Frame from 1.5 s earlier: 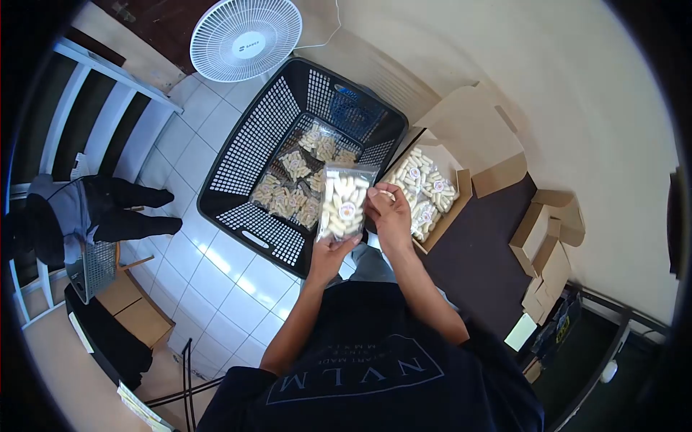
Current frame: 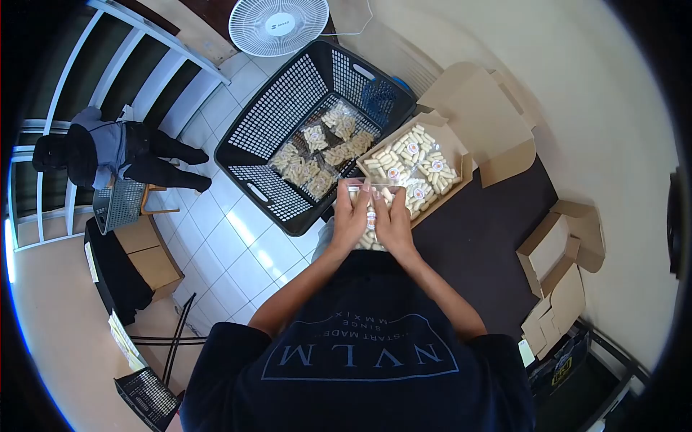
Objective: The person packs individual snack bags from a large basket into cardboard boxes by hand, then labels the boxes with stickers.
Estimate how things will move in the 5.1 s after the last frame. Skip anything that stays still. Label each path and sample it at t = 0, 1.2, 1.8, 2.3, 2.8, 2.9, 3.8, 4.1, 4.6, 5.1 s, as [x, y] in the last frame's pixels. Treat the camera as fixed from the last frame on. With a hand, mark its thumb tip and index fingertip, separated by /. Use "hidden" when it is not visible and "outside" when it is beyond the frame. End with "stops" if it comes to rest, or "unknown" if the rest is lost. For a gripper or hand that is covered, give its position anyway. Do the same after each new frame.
clear bag of white snacks: [370, 216] [363, 230] [373, 220] [386, 166] [438, 177] [438, 180] [425, 180] stops
left hand: [367, 188]/[365, 186] [369, 208]/[367, 213] [374, 186]/[374, 193] [366, 129]/[372, 137] [402, 189]/[402, 190] [405, 206]/[405, 209] [369, 160]/[366, 149] [367, 159]/[368, 150] [418, 104]/[418, 107] [433, 114]/[429, 102]
right hand: [377, 195]/[387, 191] [381, 210]/[381, 215] [391, 206]/[393, 209] [438, 197]/[439, 197] [462, 179]/[464, 172] [464, 177]/[466, 169] [427, 183]/[427, 175] [427, 181]/[434, 174] [490, 175]/[491, 183] [469, 170]/[480, 170]

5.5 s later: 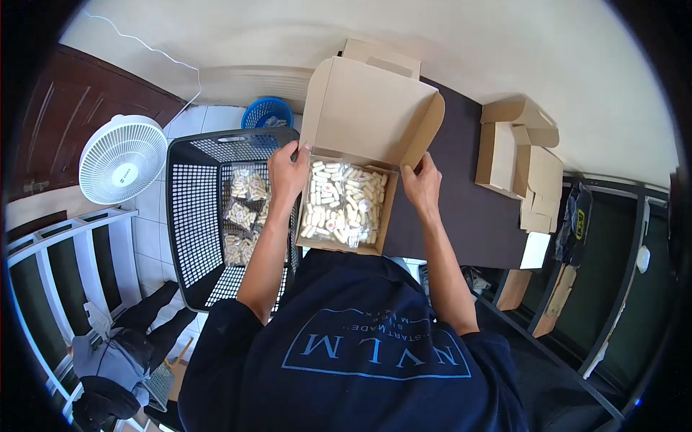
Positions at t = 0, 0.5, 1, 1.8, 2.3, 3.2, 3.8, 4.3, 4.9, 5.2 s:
brown cardboard mailer box: [349, 200] [345, 210] [359, 203] [417, 179] [419, 179] [419, 178] [418, 177] [417, 179] [412, 177] [417, 179]
left hand: [305, 145]/[301, 147] [306, 202]/[307, 186] [321, 191]/[324, 177] [381, 207]/[375, 174] [390, 220]/[391, 199] [393, 221]/[388, 202] [402, 222]/[390, 201] [402, 223]/[374, 216] [425, 226]/[422, 222] [417, 229]/[417, 225]
right hand: [410, 164]/[412, 159] [397, 209]/[398, 189] [397, 214]/[420, 185] [463, 216]/[470, 194] [438, 228]/[441, 214] [439, 225]/[439, 216] [438, 227]/[436, 222] [448, 229]/[449, 216] stops

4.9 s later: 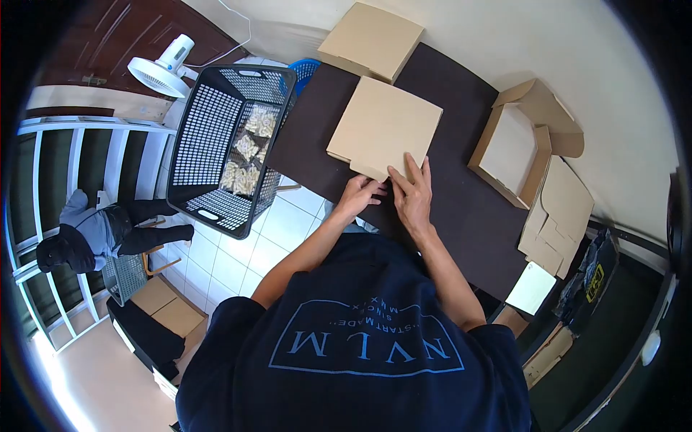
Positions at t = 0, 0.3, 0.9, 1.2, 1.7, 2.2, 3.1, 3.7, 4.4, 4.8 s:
brown cardboard mailer box: [385, 130] [386, 129] [386, 124] [386, 123] [386, 122] [386, 123] [389, 127] [413, 140] [371, 30] [368, 23]
left hand: [380, 179]/[382, 178] [362, 172]/[369, 174] [360, 164]/[361, 162] [354, 159]/[356, 151] [352, 160]/[355, 156] [351, 159]/[355, 156] [343, 143]/[334, 130] [366, 154]/[362, 141] [332, 41]/[312, 35] [480, 144]/[467, 144]
right hand: [397, 182]/[393, 169] [393, 181]/[392, 166] [383, 170]/[385, 158] [384, 168]/[385, 158] unknown

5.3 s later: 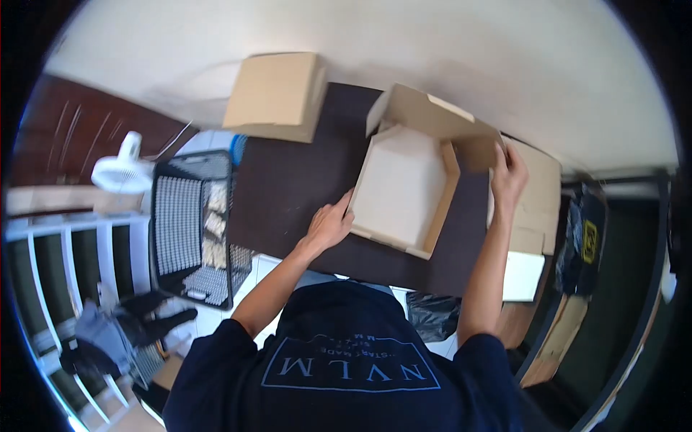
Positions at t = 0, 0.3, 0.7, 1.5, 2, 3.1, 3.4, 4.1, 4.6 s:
brown cardboard mailer box: [404, 184] [299, 214] [274, 196] [268, 193] stops
clear bag of white snacks: [211, 253] [211, 253] [211, 253] [211, 253] [212, 250] [192, 259] [224, 261] [242, 282] [248, 299]
left hand: [350, 213]/[351, 188] [259, 256]/[255, 238] [234, 243]/[227, 234] [206, 252]/[203, 250] [214, 253]/[201, 253] [181, 275]/[179, 263] [204, 284]/[204, 262] [217, 268]/[225, 268] [227, 274]/[234, 278]
right hand: [498, 146]/[499, 144] [360, 144]/[362, 139] [312, 143]/[318, 125] [240, 215]/[250, 212] [258, 280]/[264, 278] [183, 263]/[182, 260] [220, 263]/[218, 259] [252, 273]/[249, 266] [233, 280]/[239, 277]

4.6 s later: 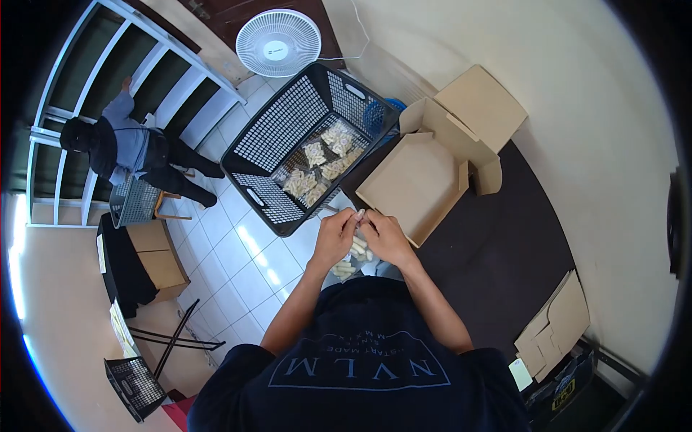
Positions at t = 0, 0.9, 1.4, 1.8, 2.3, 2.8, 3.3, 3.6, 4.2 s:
clear bag of white snacks: [354, 251] [367, 206] [373, 205] [368, 199] [403, 178] [404, 192] [383, 190] stops
clear bag of white snacks: [315, 153] [315, 153] [315, 153] [315, 153] [315, 153] [314, 153] [303, 135] [307, 122] [343, 174]
left hand: [358, 215]/[357, 222] [357, 204]/[358, 196] [372, 214]/[374, 203] [365, 206]/[368, 204] [307, 154]/[308, 156] [317, 154]/[307, 161] [307, 139]/[305, 138] [304, 132]/[307, 122] [342, 177]/[343, 158]
right hand: [362, 225]/[366, 227] [366, 222]/[364, 212] [377, 222]/[375, 211] [376, 209]/[375, 201] [411, 182]/[417, 179] [409, 192]/[420, 202] [411, 167]/[419, 174] [325, 131]/[335, 122] [355, 171]/[358, 173]

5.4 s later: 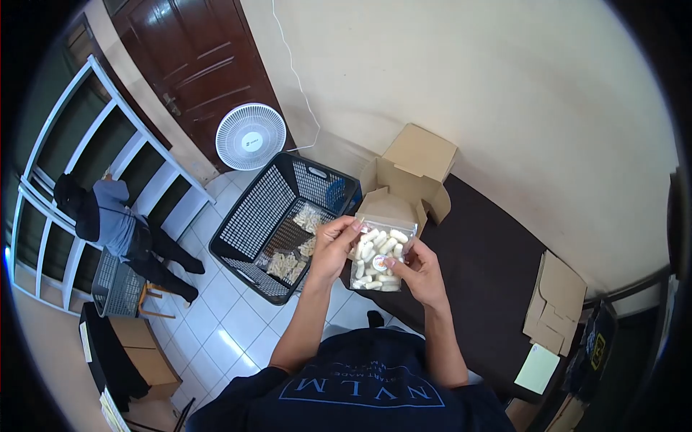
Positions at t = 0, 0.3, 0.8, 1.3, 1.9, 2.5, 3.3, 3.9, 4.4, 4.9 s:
clear bag of white snacks: [381, 255] [325, 304] [270, 368] [245, 371] [289, 312] [372, 224] [368, 218] stops
clear bag of white snacks: [314, 225] [314, 225] [314, 225] [314, 225] [314, 225] [314, 225] [314, 225] [314, 225] [314, 227] [300, 195]
left hand: [360, 222]/[366, 228] [321, 282]/[323, 285] [272, 339]/[270, 346] [231, 336]/[236, 348] [246, 307]/[260, 303] [284, 263]/[286, 264] [261, 247]/[262, 248] [291, 233]/[288, 238] [311, 228]/[305, 235] [293, 207]/[290, 208]
right hand: [388, 261]/[395, 257] [347, 309]/[345, 294] [269, 350]/[269, 351] [259, 373]/[265, 376] [291, 318]/[298, 307] [380, 213]/[382, 214] [365, 221]/[375, 209] [364, 223]/[372, 210] [362, 232]/[371, 232] [370, 242]/[372, 245]

